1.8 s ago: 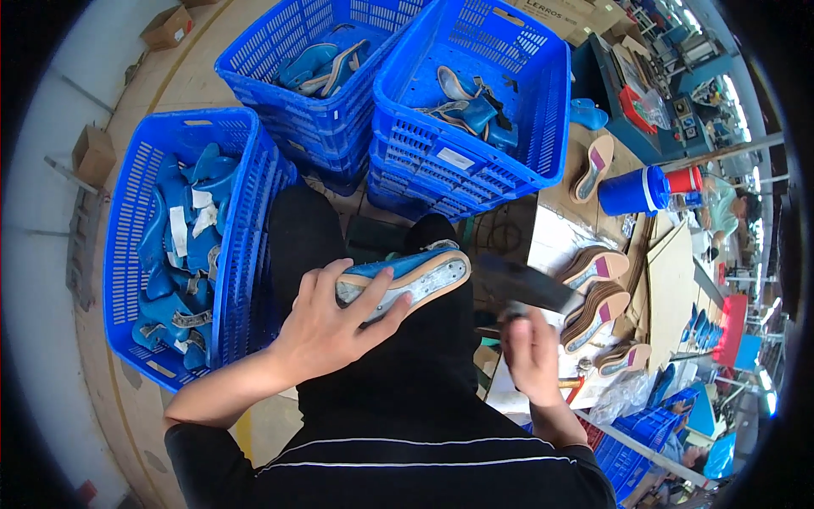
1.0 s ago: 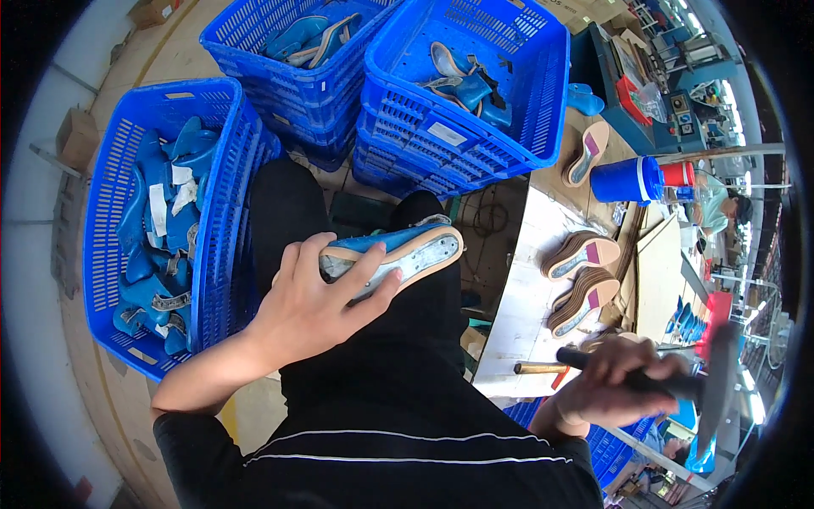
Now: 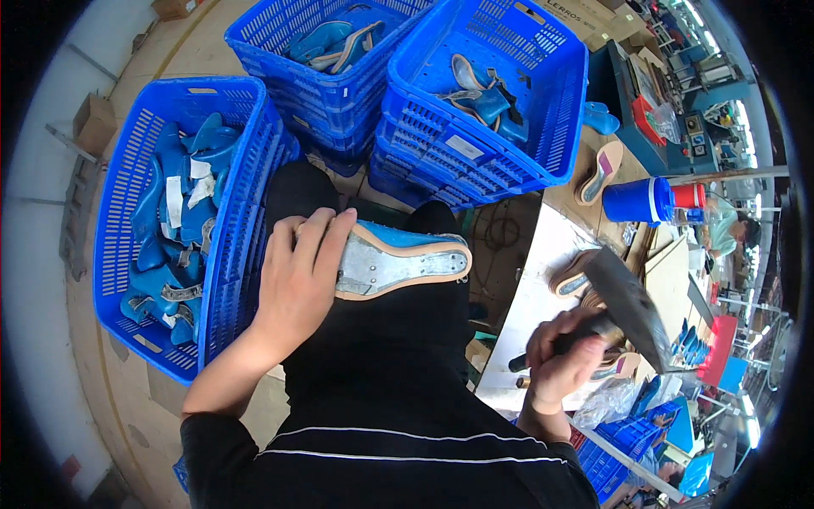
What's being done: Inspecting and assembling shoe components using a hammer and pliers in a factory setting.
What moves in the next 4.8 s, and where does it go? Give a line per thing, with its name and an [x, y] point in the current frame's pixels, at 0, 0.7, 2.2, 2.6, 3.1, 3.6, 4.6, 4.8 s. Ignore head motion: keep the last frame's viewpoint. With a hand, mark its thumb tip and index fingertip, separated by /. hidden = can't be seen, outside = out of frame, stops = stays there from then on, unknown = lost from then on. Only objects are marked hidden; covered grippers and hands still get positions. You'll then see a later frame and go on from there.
black-handled hammer: [605, 326] [612, 361] [531, 298] [534, 328] stops
blue shoe last with insole: [388, 261] [388, 267] [390, 261] [378, 269] [381, 257] [350, 252] [491, 65] [496, 87]
left hand: [328, 256]/[349, 216] [334, 271]/[345, 227] [337, 270]/[339, 222] [313, 277]/[306, 228] [303, 262]/[303, 232] [286, 230]/[288, 174] [247, 241]/[213, 223] [250, 233]/[221, 216]
right hand: [598, 341]/[567, 324] [555, 359]/[550, 349] [532, 297]/[517, 309] [528, 330]/[528, 337] [434, 293]/[456, 232] [442, 272]/[401, 305] [504, 75]/[515, 62] [503, 73]/[511, 70]

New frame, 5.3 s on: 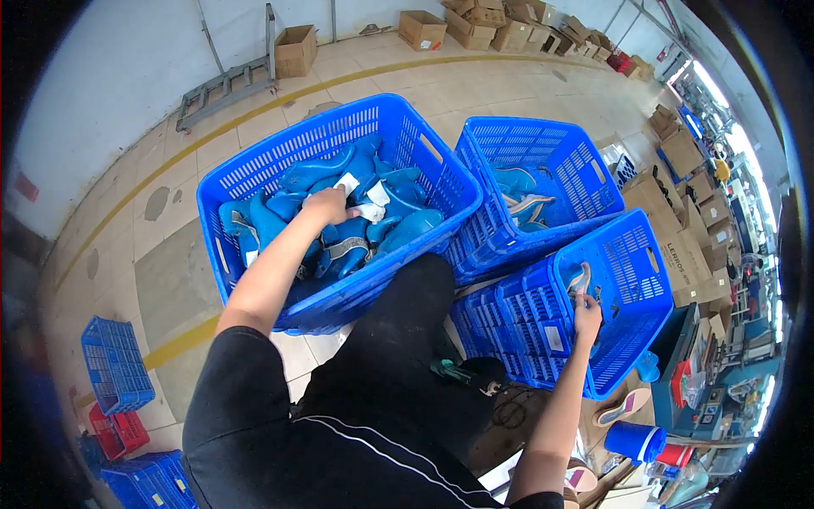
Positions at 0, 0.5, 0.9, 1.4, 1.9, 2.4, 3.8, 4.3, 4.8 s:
blue shoe last with white strap: [346, 234] [350, 236] [364, 142] [425, 193] [456, 410] [456, 403] [469, 374] [486, 365] [481, 363]
tan and grey insole: [546, 508] [546, 508] [546, 508] [546, 508] [546, 508] [546, 508] outside [580, 444] [478, 366]
left hand: [361, 215]/[341, 195] [358, 217]/[323, 207] [361, 164]/[340, 131] [410, 227]/[392, 150] [475, 406]/[498, 368] [476, 375]/[478, 361] [412, 297]/[455, 311] [416, 293]/[466, 297] [425, 313]/[472, 305]
right hand: [579, 290]/[580, 297] [574, 288]/[573, 296] [576, 289]/[576, 297] [565, 311]/[580, 298] [462, 444]/[489, 422] [505, 407]/[506, 391] outside [573, 462]/[573, 445] [485, 405]/[506, 371]

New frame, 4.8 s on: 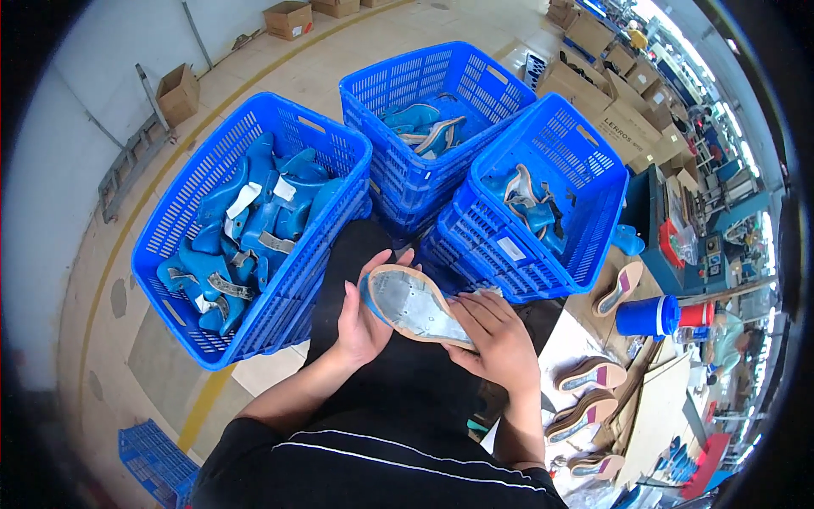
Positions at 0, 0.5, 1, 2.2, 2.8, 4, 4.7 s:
blue shoe last with white strap: [413, 305] [427, 300] [431, 296] [435, 301] stops
tan and grey insole: [420, 309] [419, 310] [424, 310] [440, 318] [441, 319] stops
left hand: [340, 279]/[390, 251] [383, 290]/[396, 257] [380, 287]/[396, 262] [388, 339]/[421, 316] [388, 341]/[422, 319] [404, 339]/[440, 339] [402, 338]/[440, 336]
right hand: [450, 345]/[452, 303] [455, 344]/[458, 299] [467, 346]/[478, 307] [490, 325]/[473, 307] [491, 324]/[470, 308] [491, 342]/[477, 311] [473, 345]/[473, 312]

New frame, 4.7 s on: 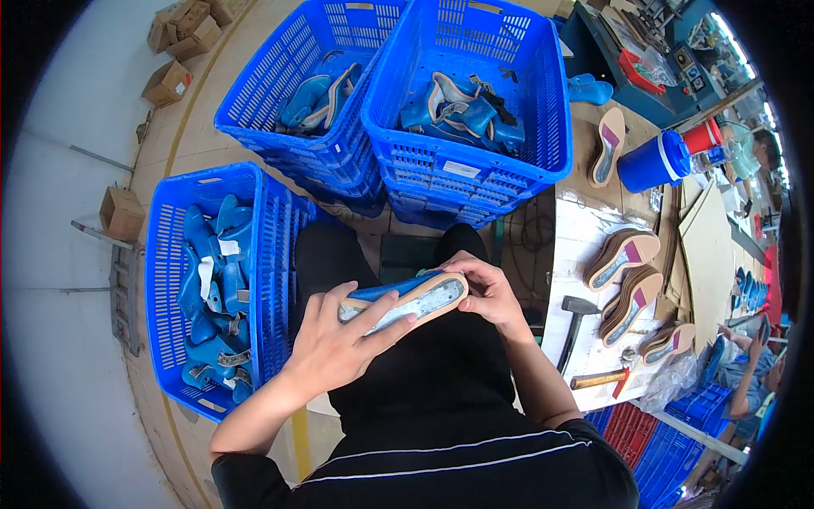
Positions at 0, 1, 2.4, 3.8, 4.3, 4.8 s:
black-handled hammer: [575, 324] [575, 324] [574, 326] [570, 338] [502, 328] [491, 317]
right hand: [457, 307]/[442, 270] [459, 309]/[443, 269] [565, 337]/[565, 339] [574, 353]/[564, 353] [519, 337]/[522, 345] [508, 329]/[514, 334]

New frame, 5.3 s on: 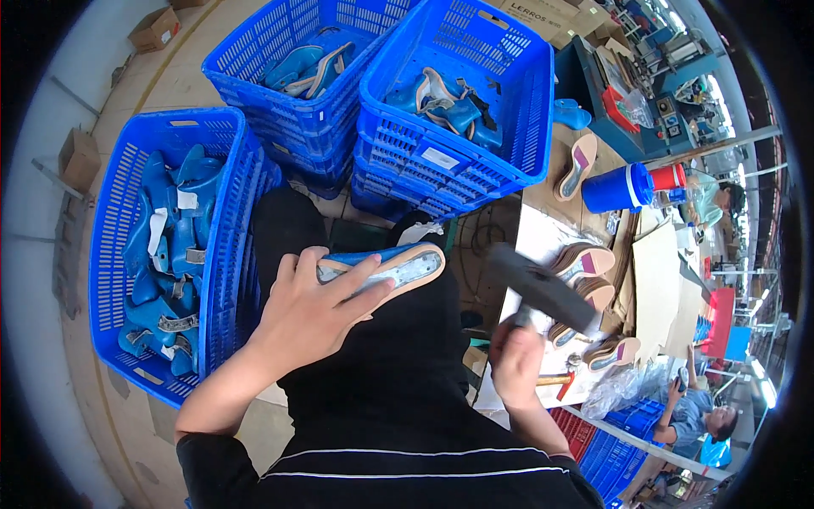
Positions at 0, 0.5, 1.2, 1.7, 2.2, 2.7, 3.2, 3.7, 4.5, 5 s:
black-handled hammer: [527, 313] [481, 297] [523, 333] stops
blue shoe last with white strap: [375, 257] [375, 256] [383, 252] [353, 255] [329, 271] [393, 167] [450, 102] [441, 102] stops
tan and grey insole: [380, 275] [376, 275] [379, 281] [358, 275] [291, 183] [358, 133] hidden hidden hidden hidden
blue shoe last with grey strap: hidden hidden hidden hidden [218, 195] [218, 195] [218, 195] [230, 195] [163, 176] [204, 155]
left hand: [359, 312]/[385, 286] [357, 312]/[383, 284] [342, 303]/[365, 259] [296, 293]/[296, 239] [283, 201]/[321, 184] [297, 224]/[252, 185] [246, 231]/[225, 225] [232, 200]/[224, 167] [111, 175]/[113, 170] [138, 149]/[145, 141]
right hand: [510, 325]/[496, 332] [485, 315]/[472, 343] [534, 333]/[541, 334] [412, 292]/[417, 237] [421, 301]/[397, 272] [436, 223]/[449, 169] [466, 89]/[472, 91] [431, 109]/[441, 106] [429, 116]/[439, 113] [410, 145]/[411, 122]

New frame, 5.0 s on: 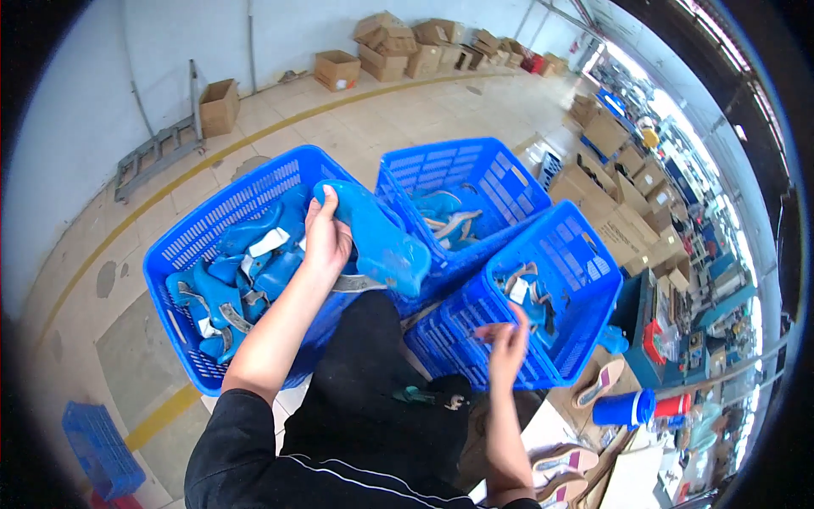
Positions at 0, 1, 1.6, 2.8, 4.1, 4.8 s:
blue shoe last with grey strap: [373, 238] [478, 379] [463, 377] [454, 367] [445, 395] [463, 396]
tan and grey insole: [559, 491] [559, 491] [559, 491] [576, 415] [434, 382] [439, 384]
left hand: [328, 186]/[334, 185] [456, 401]/[463, 326] [441, 399]/[453, 336] [403, 332]/[429, 320] [404, 374]/[409, 334] [404, 399]/[445, 379]
right hand: [505, 321]/[510, 305] [488, 416]/[497, 408] [458, 419]/[468, 392] [573, 459]/[584, 452] [469, 422]/[492, 390] [483, 414]/[486, 388]

